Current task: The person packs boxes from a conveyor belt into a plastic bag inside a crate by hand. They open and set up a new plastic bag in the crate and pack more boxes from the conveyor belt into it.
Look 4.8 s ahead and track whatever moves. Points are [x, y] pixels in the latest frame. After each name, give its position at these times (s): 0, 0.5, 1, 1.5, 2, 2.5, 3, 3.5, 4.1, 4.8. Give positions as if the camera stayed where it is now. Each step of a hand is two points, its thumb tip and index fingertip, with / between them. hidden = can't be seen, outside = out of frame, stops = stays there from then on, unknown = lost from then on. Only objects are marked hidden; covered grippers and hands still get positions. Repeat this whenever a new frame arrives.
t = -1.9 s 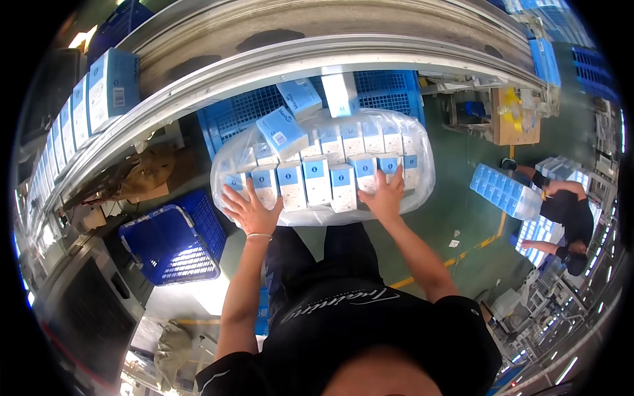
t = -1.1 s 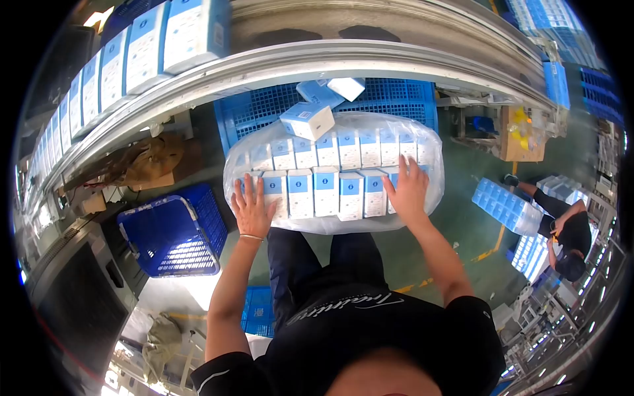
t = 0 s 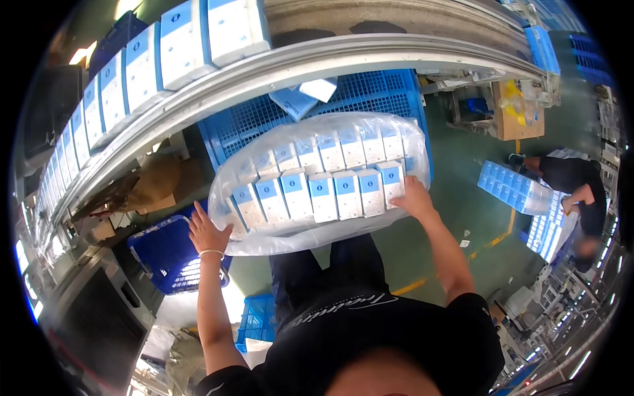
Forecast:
clear plastic bag: [319, 183] [320, 184] [320, 184] [325, 178] [342, 178] [327, 177] [328, 176] [329, 179] [334, 173] [334, 173]
blue and white box: [319, 89] [312, 90] [422, 164] [418, 170] [415, 175] [411, 182] stops
blue and white box: [293, 101] [293, 101] [300, 101] [448, 156] [433, 181] stops
short row of blue and white boxes: [321, 197] [312, 197] [342, 193] [342, 193] [342, 193] [328, 195] [317, 195] [330, 198] stops
row of blue and white boxes: hidden hidden hidden hidden hidden [261, 14] [261, 14] [261, 14] outside outside
left hand: [230, 224]/[206, 206] [305, 201]/[302, 174] [303, 91]/[279, 98] [448, 163]/[428, 134] [445, 177]/[424, 154] [266, 133]/[260, 123] [247, 105]/[243, 92] [247, 204]/[238, 193] [271, 15]/[205, 6] outside
right hand: [394, 201]/[406, 181] [316, 96]/[320, 75] [425, 183]/[439, 168] [442, 183]/[444, 171] [467, 165]/[468, 166] [352, 174]/[349, 165] [234, 218]/[231, 198] [408, 163]/[419, 152] [507, 32]/[507, 20] [538, 46]/[541, 35]

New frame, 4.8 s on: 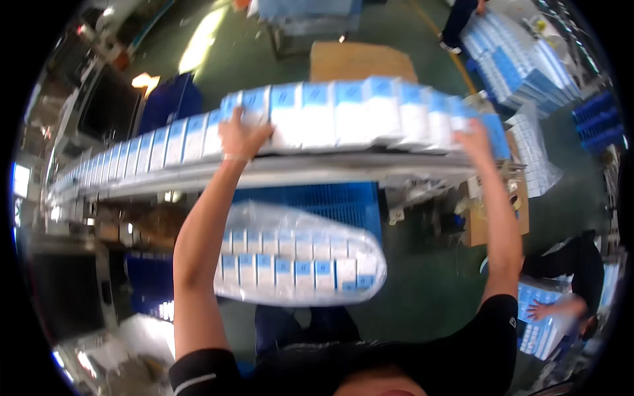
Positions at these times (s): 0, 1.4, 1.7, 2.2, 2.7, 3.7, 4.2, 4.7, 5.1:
clear plastic bag: [292, 256] [292, 256] [278, 254] [278, 256] [269, 252] [295, 262] stops
row of blue and white boxes: [349, 115] [286, 255] stops
row of blue and white boxes: hidden [213, 146] [213, 146] [213, 146] [213, 146] [306, 127] [346, 123] [358, 124] [380, 119]
left hand: [267, 129]/[242, 107] [206, 219]/[206, 235] [207, 226]/[206, 230] [296, 243]/[299, 227] [274, 253]/[272, 237] [224, 137]/[203, 128] [275, 133]/[254, 113] [286, 130]/[257, 112] [304, 122]/[278, 101]
right hand: [455, 135]/[465, 122] [363, 220]/[362, 242] [358, 223]/[360, 215] [354, 232]/[363, 224] [332, 250]/[334, 236] [422, 120]/[439, 104] [432, 133]/[445, 121] [442, 136]/[457, 125] [465, 136]/[474, 125]

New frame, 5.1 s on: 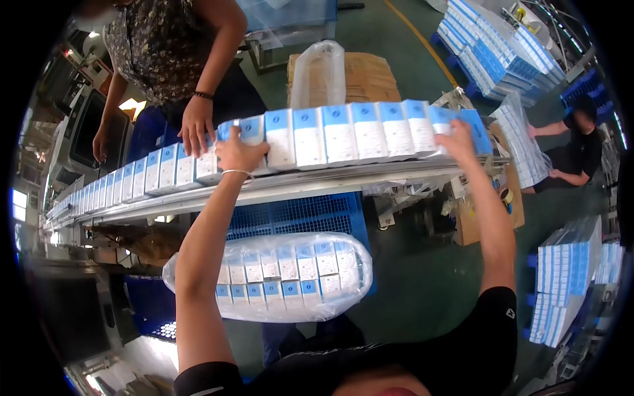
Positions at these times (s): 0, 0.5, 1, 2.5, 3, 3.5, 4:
clear plastic bag: [270, 277] [270, 277] [270, 277] [270, 277] [245, 288] [235, 290] [262, 289]
row of blue and white boxes: [339, 134] [275, 270] [262, 294] [262, 300] [259, 303] [264, 305] [264, 305]
left hand: [264, 146]/[238, 127] [186, 275]/[165, 254] [178, 284]/[165, 273] [191, 288]/[192, 278] [190, 265]/[186, 247] [152, 259]/[158, 255] [91, 203]/[90, 192]
right hand: [438, 139]/[449, 125] [352, 273]/[372, 251] [342, 293]/[362, 279] [298, 298]/[310, 289] [223, 303]/[233, 292] [149, 258]/[147, 242] [162, 181]/[181, 159]

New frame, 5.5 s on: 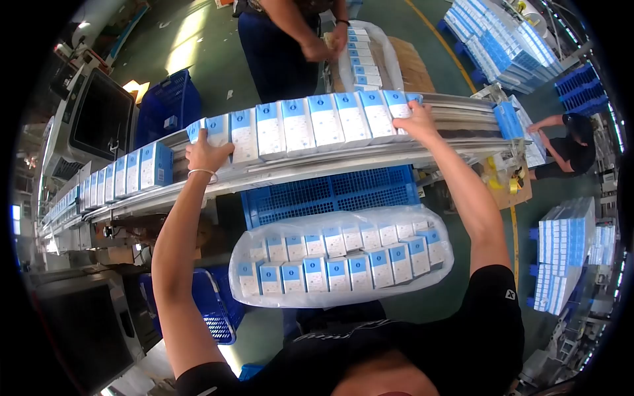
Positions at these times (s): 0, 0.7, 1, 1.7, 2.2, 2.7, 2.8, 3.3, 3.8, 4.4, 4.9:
clear plastic bag: [341, 256] [341, 256] [341, 256] [351, 259] [348, 254] [350, 252] [361, 248] [356, 253] [343, 247] [333, 267] [347, 261]
row of blue and white boxes: [310, 124] [347, 243] [345, 248] [354, 246] [361, 240] [350, 244] [348, 244] [342, 241] stops
left hand: [229, 148]/[204, 130] [282, 257]/[263, 236] [248, 217]/[243, 229] [289, 214]/[277, 197] [435, 225]/[430, 202] [433, 228]/[426, 206] [432, 228]/[426, 207] [429, 258]/[429, 239] [253, 248]/[243, 244] [239, 283]/[236, 275] [231, 287]/[228, 286]
right hand: [396, 123]/[409, 104] [415, 233]/[425, 212] [435, 195]/[439, 198] [431, 196]/[425, 218] [431, 209]/[429, 221] [434, 205]/[435, 207] [446, 194]/[449, 198] [457, 243]/[455, 237] [440, 248]/[449, 232] [257, 292]/[253, 265] [450, 230]/[455, 230]

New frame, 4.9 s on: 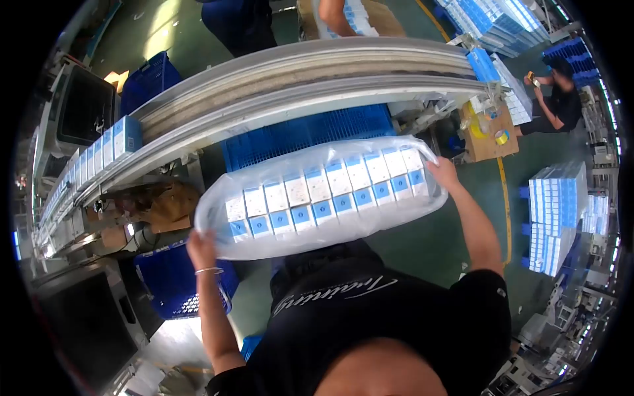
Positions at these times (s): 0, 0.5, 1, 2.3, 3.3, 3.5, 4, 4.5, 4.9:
row of blue and white boxes: hidden hidden hidden [124, 130] [189, 102] [215, 89] [257, 72] [276, 69] [281, 64]
left hand: [209, 233]/[206, 232] [212, 212]/[190, 177] [242, 236]/[235, 223] [128, 136]/[119, 124] [107, 142]/[97, 146] [128, 128]/[115, 131] [177, 106]/[159, 97] [199, 99]/[176, 88] [201, 95]/[178, 84]
right hand: [428, 164]/[434, 165] [426, 155]/[433, 149] [418, 205]/[413, 195] unknown

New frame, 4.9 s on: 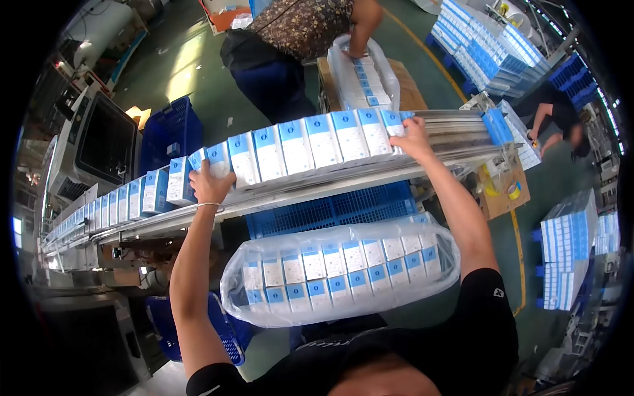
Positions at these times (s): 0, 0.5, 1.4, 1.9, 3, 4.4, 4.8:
clear plastic bag: [340, 271] [340, 271] [346, 287] [345, 267] [343, 272] stops
row of blue and white boxes: [308, 145] [354, 284] [350, 292] stops
row of blue and white boxes: hidden hidden [158, 192] [158, 192] [187, 181] [312, 148] [326, 173]
left hand: [230, 176]/[205, 159] [282, 303]/[255, 280] [247, 310]/[224, 284] [260, 259]/[255, 243] [136, 187]/[122, 194] [237, 173]/[215, 154] [219, 210]/[185, 186]
right hand: [392, 141]/[402, 126] [428, 269]/[440, 253] [453, 271]/[461, 256] [382, 240]/[380, 226] [291, 163]/[309, 135] [392, 143]/[403, 129] [429, 171]/[446, 150]

